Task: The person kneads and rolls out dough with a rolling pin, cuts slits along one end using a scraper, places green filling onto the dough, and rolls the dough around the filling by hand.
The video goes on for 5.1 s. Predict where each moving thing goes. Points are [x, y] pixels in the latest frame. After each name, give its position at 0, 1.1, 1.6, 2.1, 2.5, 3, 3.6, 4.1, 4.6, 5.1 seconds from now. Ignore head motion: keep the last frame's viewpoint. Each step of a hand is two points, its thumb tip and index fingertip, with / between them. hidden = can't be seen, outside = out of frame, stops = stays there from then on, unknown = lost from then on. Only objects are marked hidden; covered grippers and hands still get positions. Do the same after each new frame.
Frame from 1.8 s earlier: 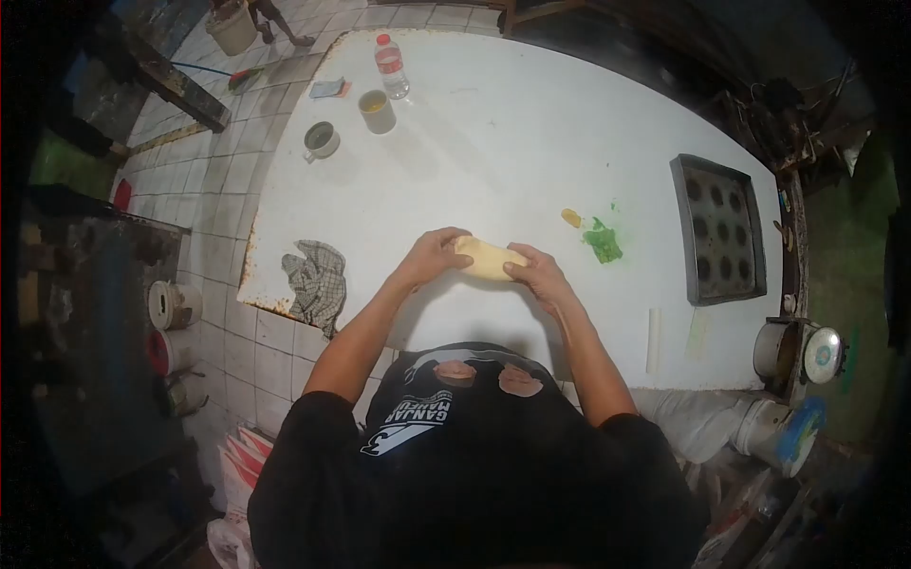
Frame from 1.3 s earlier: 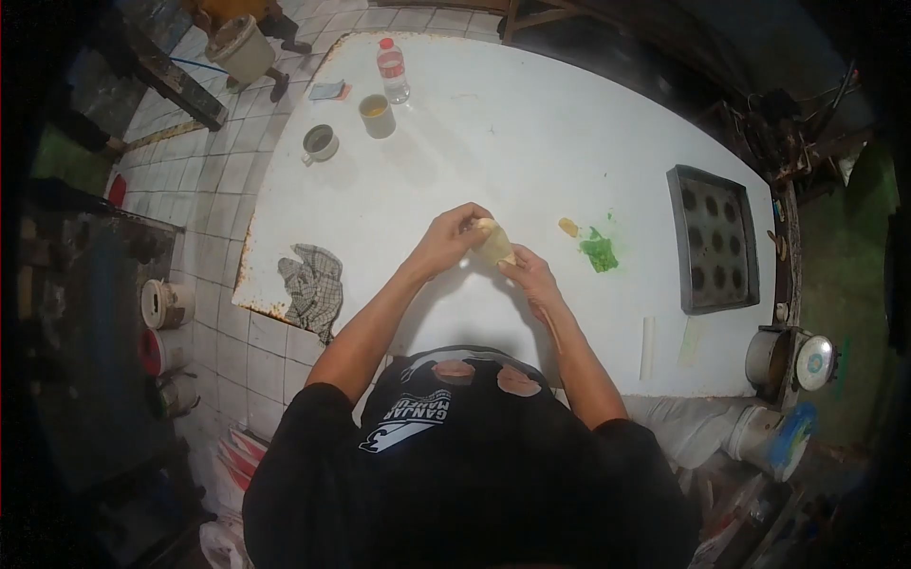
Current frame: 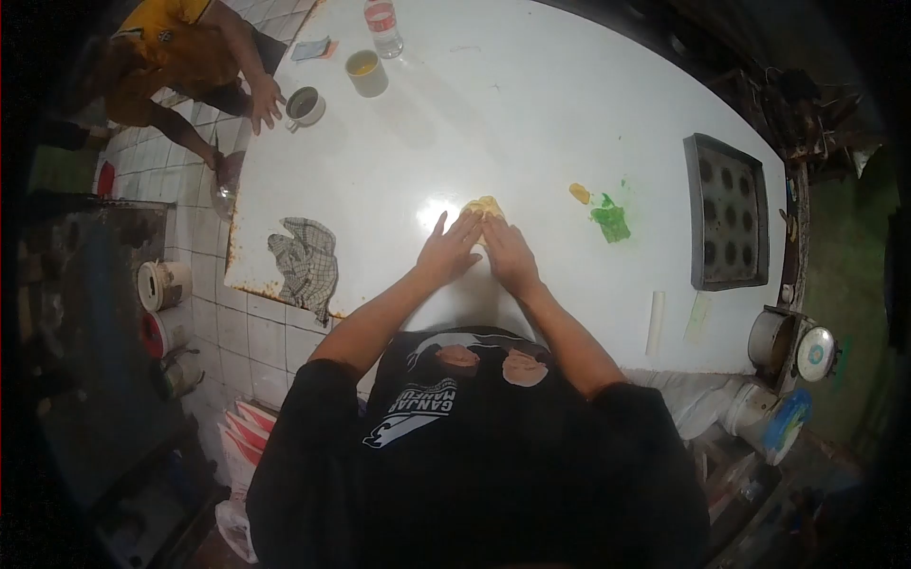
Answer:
pale yellow dough: [483, 218] [480, 220] [485, 224] [482, 224] [490, 190] [490, 218] [489, 214] [495, 215] stops
white rolling pin: [655, 323] [655, 323] [655, 323] [655, 323] [655, 323] [655, 323] [655, 323] [655, 323] [655, 321] [568, 240]
left hand: [476, 257]/[484, 221] [478, 246]/[478, 208] [479, 209]/[485, 199] [479, 209]/[487, 190] [505, 153]/[520, 115] [491, 260]/[496, 224] [487, 240]/[488, 203] [490, 209]/[474, 169] [509, 267]/[511, 226] [504, 272]/[499, 238]
right hand: [487, 245]/[485, 220] [482, 245]/[492, 208] [500, 213]/[497, 198] [493, 209]/[490, 193] [504, 201]/[501, 195] [513, 243]/[515, 218] [484, 233]/[489, 198] [514, 245]/[532, 218] [646, 323]/[666, 313] [570, 259]/[581, 234]

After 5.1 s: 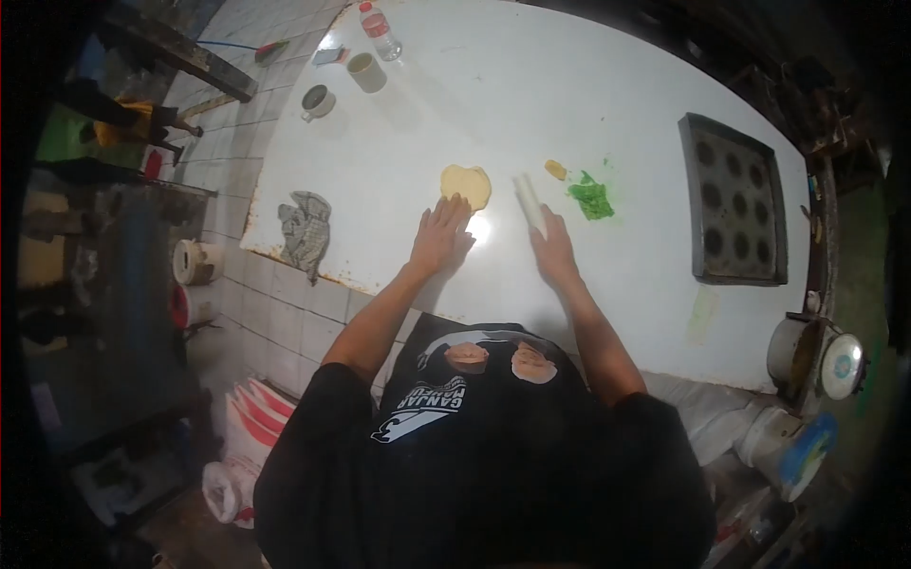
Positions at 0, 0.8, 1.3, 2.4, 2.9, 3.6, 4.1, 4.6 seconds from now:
white rolling pin: [532, 208] [497, 192] [509, 172] [432, 205] [498, 194] [543, 205] [482, 192] [488, 162]
left hand: [471, 240]/[466, 206] [533, 180]/[548, 151] [556, 160]/[576, 128] [429, 217]/[446, 183] [541, 183]/[553, 151] [468, 240]/[467, 199] [451, 212]/[436, 173] [479, 147]/[463, 126]
right hand: [536, 228]/[548, 203] [490, 208]/[510, 194] [501, 198]/[521, 192] [428, 227]/[444, 210] [490, 208]/[509, 196] [530, 228]/[541, 222] [507, 212]/[507, 189] [497, 173]/[488, 155]

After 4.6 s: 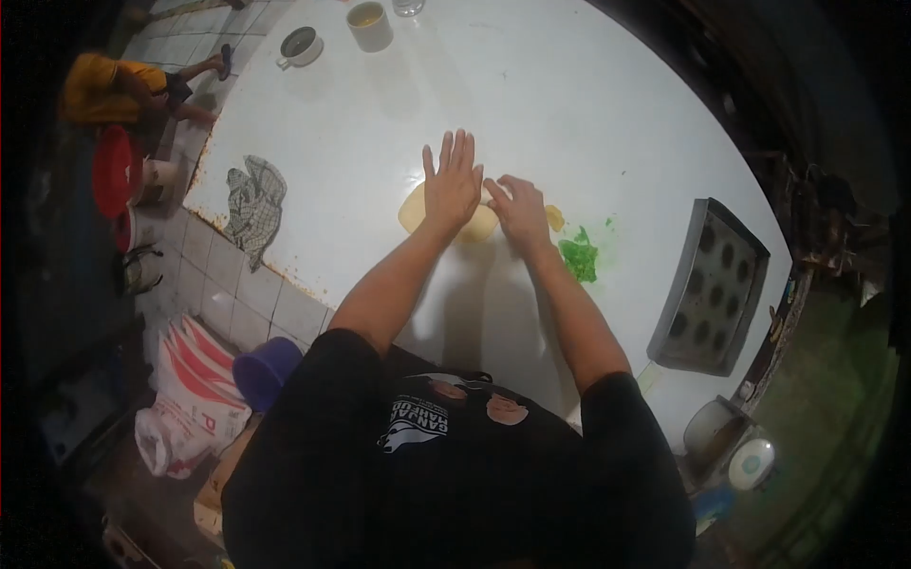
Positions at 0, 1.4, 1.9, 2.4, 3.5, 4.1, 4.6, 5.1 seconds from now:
white rolling pin: [484, 196] [445, 167] [448, 147] [471, 200] [489, 201] [510, 168] [477, 199] [487, 153]
left hand: [479, 169]/[467, 137] [437, 120]/[416, 94] [405, 198]/[383, 166] [472, 153]/[463, 121] [503, 170]/[506, 138] [523, 108]/[521, 76] [475, 208]/[457, 164] [489, 109]/[479, 78]
right hand: [489, 206]/[486, 182] [446, 177]/[441, 150] [463, 166]/[470, 143] [479, 217]/[482, 189] [488, 214]/[495, 189] [507, 187]/[522, 166] [490, 217]/[488, 192] [497, 165]/[492, 136]

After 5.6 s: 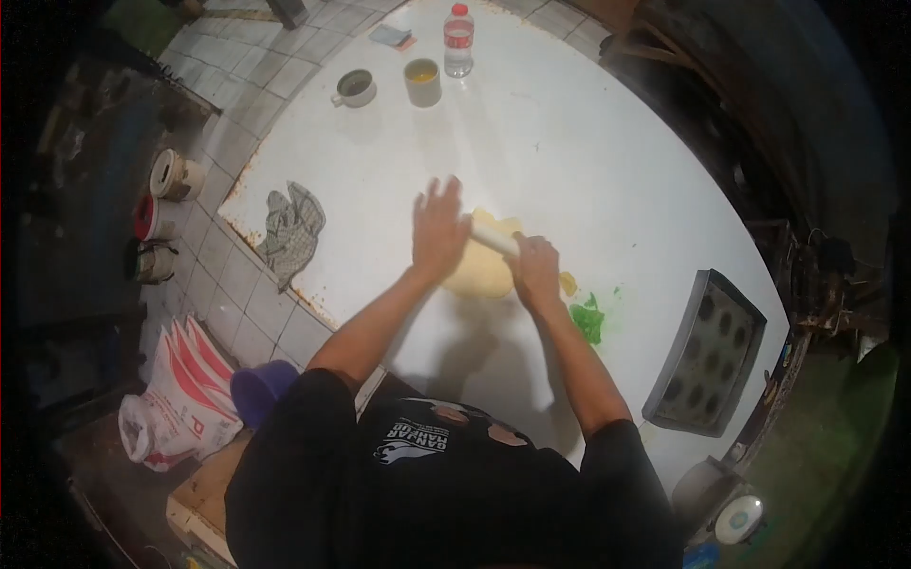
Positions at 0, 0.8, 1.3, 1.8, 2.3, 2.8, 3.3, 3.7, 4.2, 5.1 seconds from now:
white rolling pin: [494, 239] [484, 206] [508, 243] [518, 213] [533, 231] [470, 263] [461, 311] [510, 276] [503, 288] [493, 283]
left hand: [465, 215]/[451, 180] [487, 148]/[473, 124] [507, 224]/[503, 192] [530, 165]/[526, 134] [479, 329]/[480, 292] [473, 246]/[462, 211] [463, 327]/[451, 287] [512, 263]/[509, 229] [507, 286]/[501, 245] [478, 313]/[481, 274]
right hand: [510, 257]/[519, 232] [488, 217]/[491, 192] [509, 253]/[510, 229] [524, 226]/[523, 200] [538, 254]/[547, 235] [473, 273]/[478, 251] [470, 320]/[474, 302] [511, 285]/[515, 263] [510, 299]/[511, 279] [504, 295]/[507, 271]

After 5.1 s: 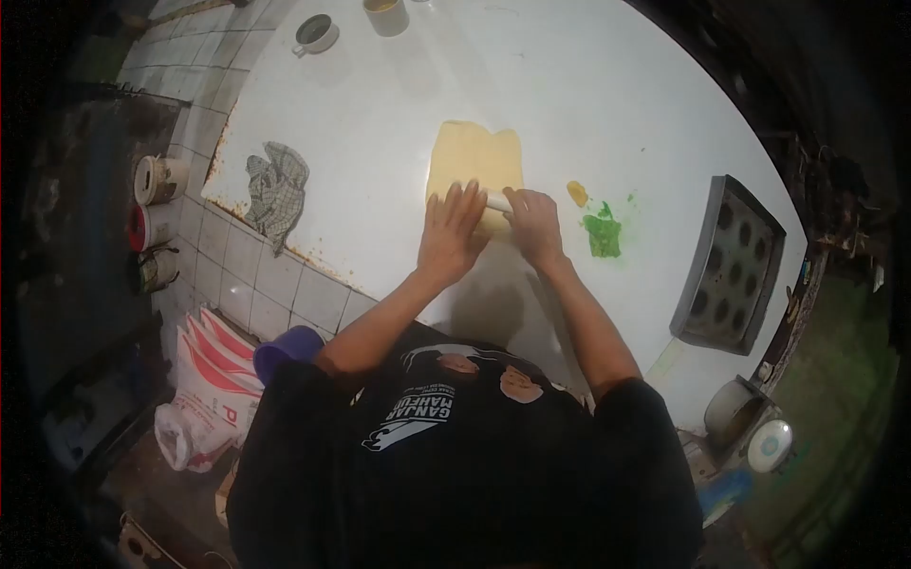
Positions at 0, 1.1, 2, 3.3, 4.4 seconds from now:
white rolling pin: [495, 201] [514, 130] [461, 163] [492, 179] [515, 158]
left hand: [484, 234]/[481, 192] [523, 69]/[507, 38] [455, 140]/[455, 107] [475, 183]/[470, 141] [504, 172]/[490, 131]
right hand: [510, 213]/[509, 186] [522, 142]/[525, 121] [452, 187]/[472, 173] [518, 206]/[518, 182] [529, 168]/[523, 147]

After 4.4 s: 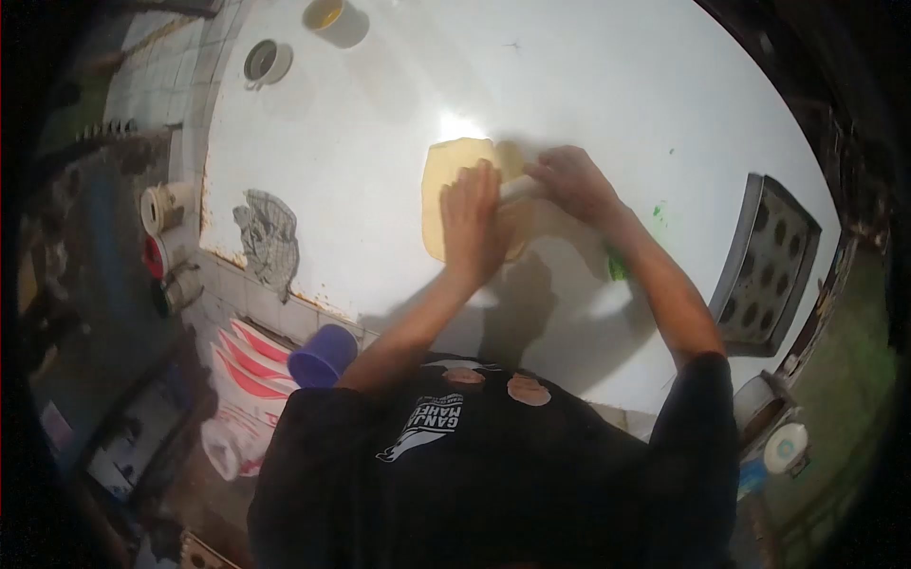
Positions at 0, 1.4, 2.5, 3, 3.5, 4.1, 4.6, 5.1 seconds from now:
white rolling pin: [517, 188] [461, 225] [467, 193] [519, 134] [531, 143] [497, 170] [483, 223] [479, 281]
left hand: [504, 209]/[482, 165] [451, 215]/[429, 176] [455, 167]/[443, 128] [537, 79]/[540, 47] [481, 243]/[487, 201] [494, 133]/[482, 88] [481, 202]/[468, 159] [487, 299]/[464, 259]
right hand: [536, 192]/[526, 168] [469, 231]/[466, 210] [471, 212]/[483, 183] [515, 150]/[531, 124] [542, 173]/[556, 148] [514, 176]/[510, 149] [485, 236]/[491, 211] [488, 289]/[487, 272]

